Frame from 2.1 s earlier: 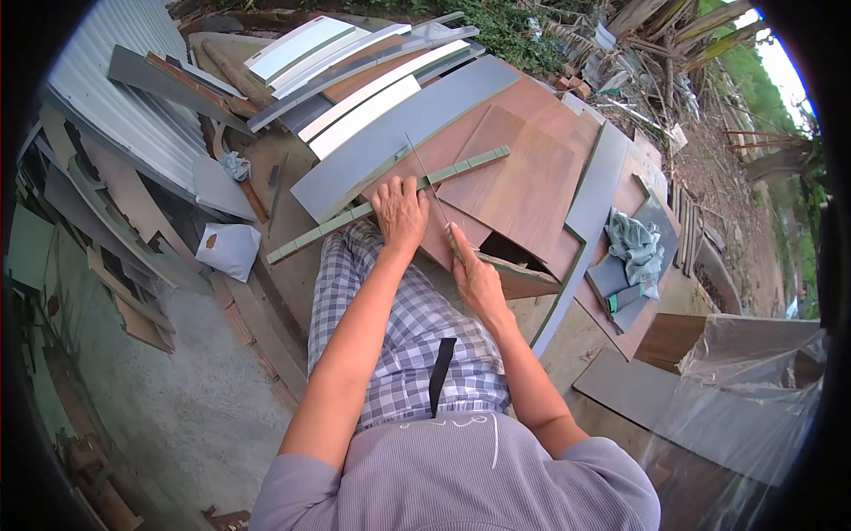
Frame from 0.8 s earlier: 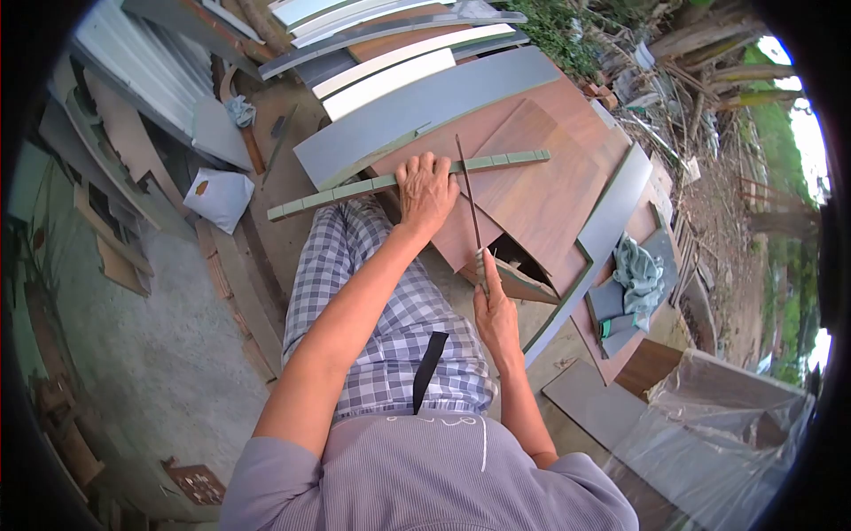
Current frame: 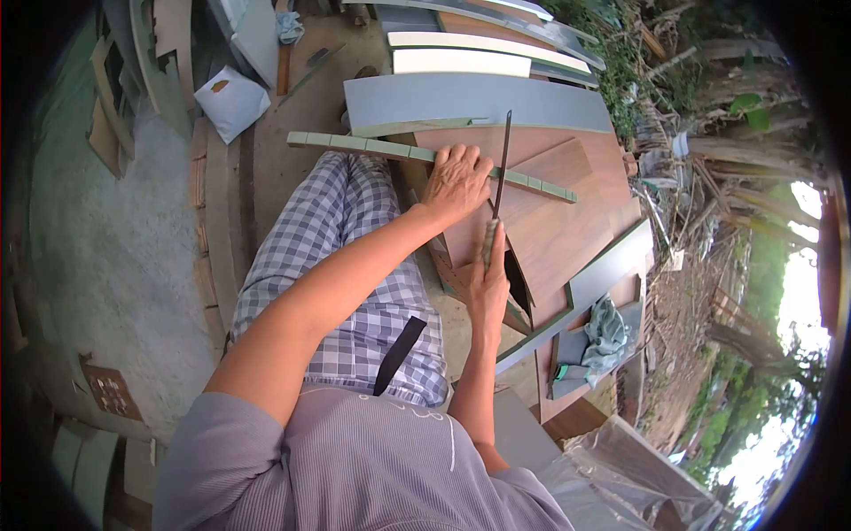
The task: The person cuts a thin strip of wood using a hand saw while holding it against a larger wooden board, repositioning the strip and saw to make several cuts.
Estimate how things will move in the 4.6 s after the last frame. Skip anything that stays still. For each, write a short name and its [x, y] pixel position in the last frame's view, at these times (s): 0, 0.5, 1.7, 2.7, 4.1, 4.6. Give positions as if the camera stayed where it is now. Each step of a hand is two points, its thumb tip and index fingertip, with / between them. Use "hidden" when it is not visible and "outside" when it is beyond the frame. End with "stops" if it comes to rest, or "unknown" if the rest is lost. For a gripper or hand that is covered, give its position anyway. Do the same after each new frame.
hand saw with a narrow blade: [499, 194] [493, 214] [496, 202] [494, 208] [497, 199] [495, 201]
right hand: [479, 258]/[503, 223] [472, 276]/[495, 245] [475, 265]/[498, 232] stops

